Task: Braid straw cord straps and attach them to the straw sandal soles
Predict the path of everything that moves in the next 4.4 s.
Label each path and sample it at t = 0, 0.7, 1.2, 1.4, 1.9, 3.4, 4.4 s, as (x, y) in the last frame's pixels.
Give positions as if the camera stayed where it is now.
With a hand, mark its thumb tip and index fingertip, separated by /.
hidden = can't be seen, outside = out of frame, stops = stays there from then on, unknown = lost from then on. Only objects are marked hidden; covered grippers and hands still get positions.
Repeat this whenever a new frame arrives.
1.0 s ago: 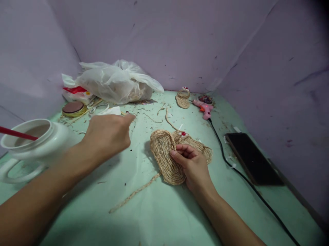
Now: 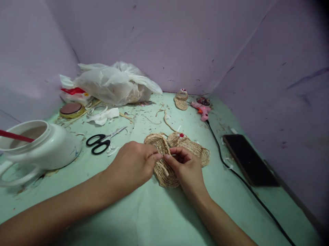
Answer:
braided straw cord: (162, 166) (163, 148) (163, 151) (163, 151) (163, 152) (155, 139) (153, 138)
left hand: (158, 155)/(153, 167) (156, 152)/(147, 158) (156, 156)/(151, 161) (157, 152)/(154, 164) (157, 158)/(155, 165) (151, 138)/(156, 138) (158, 155)/(166, 139)
right hand: (164, 155)/(168, 152) (165, 155)/(167, 153) (164, 155)/(167, 154) (164, 156)/(166, 155) (163, 157)/(163, 156) (164, 157)/(167, 150) (182, 144)/(181, 140)

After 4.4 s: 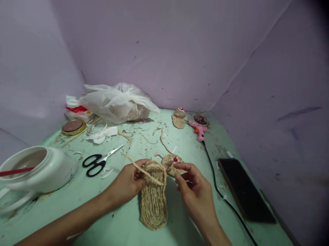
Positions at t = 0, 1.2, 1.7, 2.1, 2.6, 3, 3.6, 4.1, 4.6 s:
woven straw sandal sole: (154, 195) (150, 203) (151, 206) (151, 205) (151, 203) (153, 202) (155, 204) (154, 204) (152, 204)
braided straw cord: (144, 172) (142, 181) (152, 175) (151, 172) (162, 165) (158, 166) (153, 185) (155, 183) (170, 187)
left hand: (150, 185)/(159, 166) (144, 188)/(146, 180) (158, 175)/(157, 176) (152, 173)/(149, 173) (150, 169)/(161, 164) (154, 162)/(157, 160) (139, 184)/(150, 178) (141, 197)/(130, 208) (144, 193)/(141, 195)
right hand: (175, 174)/(174, 169) (165, 184)/(161, 176) (166, 184)/(161, 178) (167, 184)/(161, 180) (167, 184)/(161, 179) (167, 184)/(162, 180) (166, 192)/(168, 189) (168, 192)/(165, 193) (167, 189)/(164, 188)

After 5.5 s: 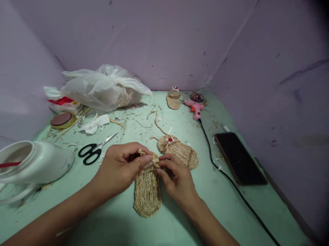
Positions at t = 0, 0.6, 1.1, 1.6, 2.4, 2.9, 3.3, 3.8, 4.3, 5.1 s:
woven straw sandal sole: (148, 184) (148, 184) (149, 184) (146, 186) (143, 188) (143, 188) (142, 187) (144, 189) (144, 190) (138, 185)
braided straw cord: (151, 161) (150, 159) (150, 160) (150, 160) (147, 162) (149, 161) (151, 163) (154, 166) (155, 168) (154, 164)
left hand: (151, 158)/(151, 163) (148, 152)/(143, 150) (148, 153)/(143, 149) (148, 154)/(144, 154) (144, 152)/(142, 154) (144, 152)/(143, 154) (141, 150)/(143, 151) (143, 162)/(145, 159) (142, 158)/(143, 158) (143, 157)/(143, 156)
right hand: (161, 169)/(157, 167) (160, 169)/(158, 170) (159, 168)/(160, 163) (158, 168)/(157, 164) (156, 168)/(154, 167) (145, 154)/(148, 159) (147, 157)/(148, 153) (149, 160)/(147, 159) (147, 161)/(145, 161) (141, 155)/(143, 155)

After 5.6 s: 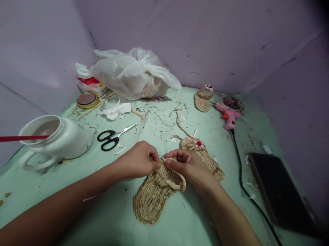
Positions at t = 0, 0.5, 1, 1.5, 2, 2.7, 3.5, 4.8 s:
braided straw cord: (178, 174) (180, 177) (177, 179) (182, 179) (179, 179) (176, 182) (172, 187) (163, 186)
left hand: (157, 167)/(158, 168) (156, 166)/(159, 169) (159, 168)/(162, 171) (153, 153)/(152, 156) (162, 166)/(160, 169) (159, 167)/(160, 172) (159, 171)/(162, 174) (160, 169)/(160, 170)
right hand: (164, 163)/(166, 159) (165, 165)/(168, 160) (168, 171)/(165, 165) (168, 169)/(166, 160) (166, 168)/(165, 162) (166, 171)/(165, 163) (169, 176)/(167, 166) (160, 172)/(168, 186)

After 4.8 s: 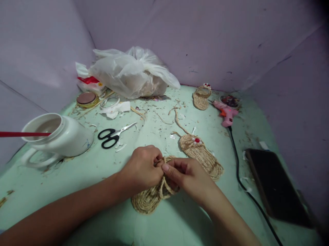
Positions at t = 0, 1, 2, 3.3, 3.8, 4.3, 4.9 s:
woven straw sandal sole: (155, 187) (156, 187) (156, 186) (172, 192) (164, 195) (164, 196) (165, 188)
braided straw cord: (163, 181) (168, 181) (166, 180) (175, 177) (173, 177) (173, 174) (173, 164)
left hand: (160, 165)/(160, 166) (159, 162)/(161, 166) (159, 161)/(159, 165) (159, 162)/(163, 166) (156, 163)/(160, 169) (155, 161)/(159, 167) (154, 158)/(160, 159)
right hand: (160, 167)/(167, 180) (172, 168)/(175, 172) (167, 162)/(167, 169) (169, 157)/(171, 153) (168, 160)/(165, 162) (168, 160)/(164, 161) (170, 154)/(167, 155)

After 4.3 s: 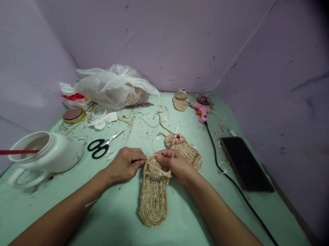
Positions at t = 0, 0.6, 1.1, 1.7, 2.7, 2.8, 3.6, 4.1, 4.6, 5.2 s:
woven straw sandal sole: (154, 191) (155, 184) (151, 180) (145, 177) (149, 175) (150, 176) (156, 174) (153, 181) (154, 182) (154, 177)
braided straw cord: (160, 169) (160, 161) (154, 157) (149, 157) (148, 155) (150, 155) (154, 150) (155, 154) (156, 153) (156, 151)
left hand: (143, 161)/(148, 167) (143, 160)/(149, 160) (142, 157)/(147, 156) (137, 153)/(142, 152) (133, 153)/(135, 151) (135, 155)/(136, 151) (138, 160)/(142, 156) (142, 162)/(147, 163) (145, 164)/(149, 162) (140, 156)/(138, 155)
right hand: (153, 157)/(151, 160) (155, 153)/(153, 154) (158, 151)/(154, 151) (158, 164)/(155, 160) (161, 155)/(160, 150) (160, 159)/(160, 154) (155, 161)/(155, 157) (148, 168)/(149, 162) (149, 167)/(148, 163) (149, 166)/(151, 163)

